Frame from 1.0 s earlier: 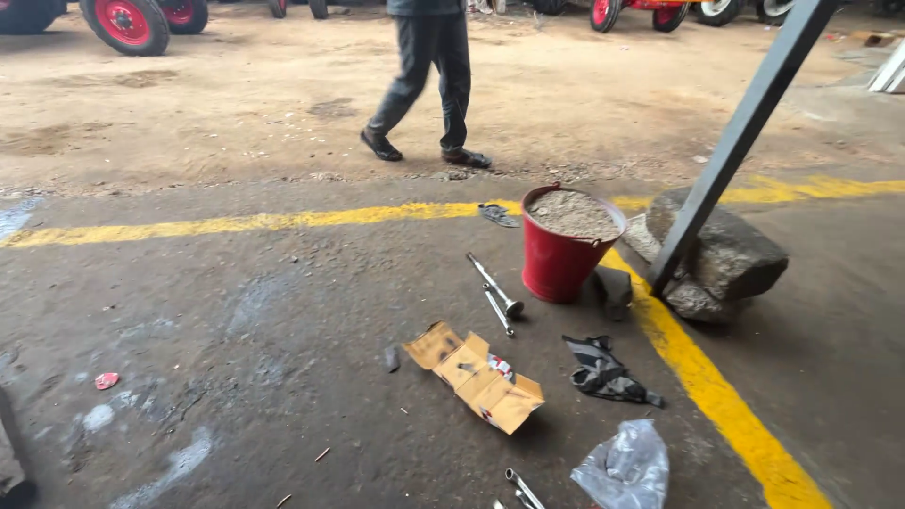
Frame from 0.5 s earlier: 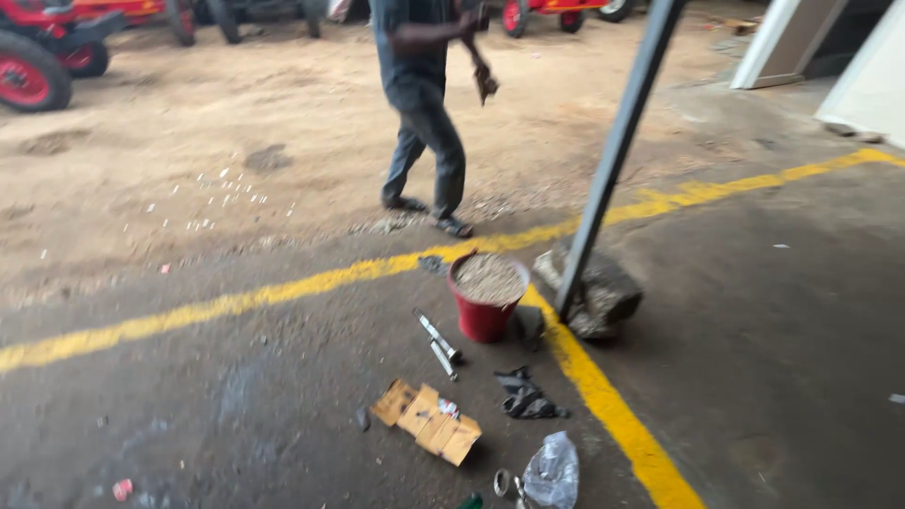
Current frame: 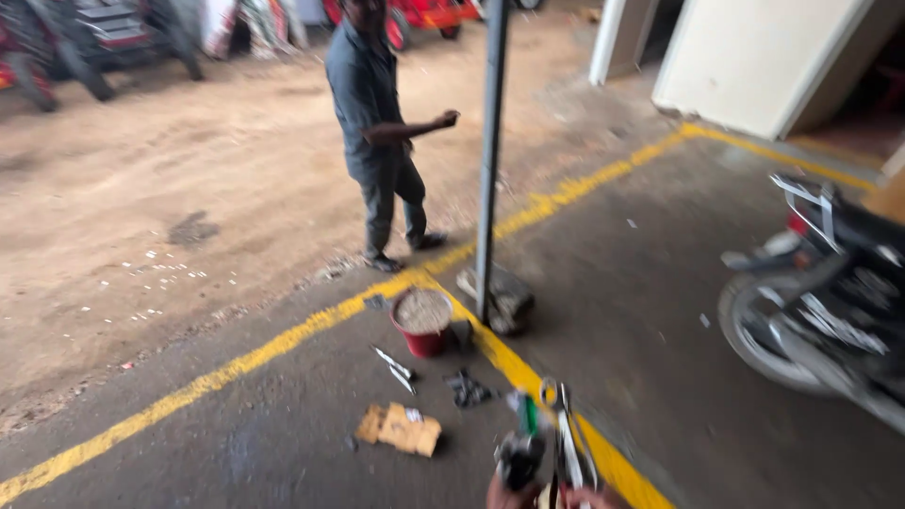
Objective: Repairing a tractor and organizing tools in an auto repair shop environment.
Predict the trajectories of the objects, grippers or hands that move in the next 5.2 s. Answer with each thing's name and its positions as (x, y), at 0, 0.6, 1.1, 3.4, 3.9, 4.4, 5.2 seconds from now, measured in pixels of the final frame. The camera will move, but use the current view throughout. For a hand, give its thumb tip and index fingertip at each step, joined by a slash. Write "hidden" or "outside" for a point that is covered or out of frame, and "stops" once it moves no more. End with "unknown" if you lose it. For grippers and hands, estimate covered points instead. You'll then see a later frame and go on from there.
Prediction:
bunch of wrenches and red-handled pliers: (568, 455) outside outside outside outside outside outside
bunch of sockets and long green-handled screwdriver: (520, 452) outside outside hidden outside outside outside
left hand: (534, 485)/(517, 438) outside outside unknown
right hand: (576, 498)/(576, 493) outside outside outside outside outside outside

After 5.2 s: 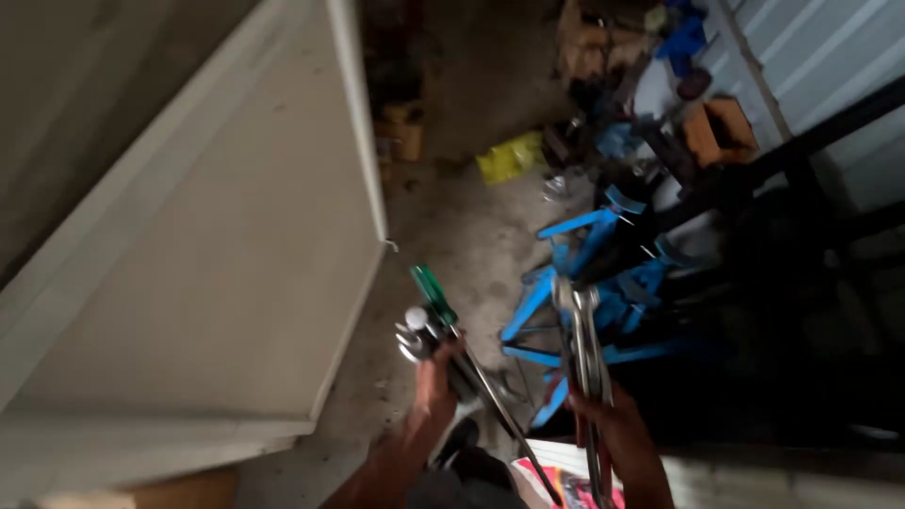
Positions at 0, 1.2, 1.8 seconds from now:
bunch of wrenches and red-handled pliers: (588, 370) outside outside
bunch of sockets and long green-handled screwdriver: (438, 335) outside outside
left hand: (450, 348)/(458, 336) outside outside
right hand: (571, 403)/(570, 398) outside outside

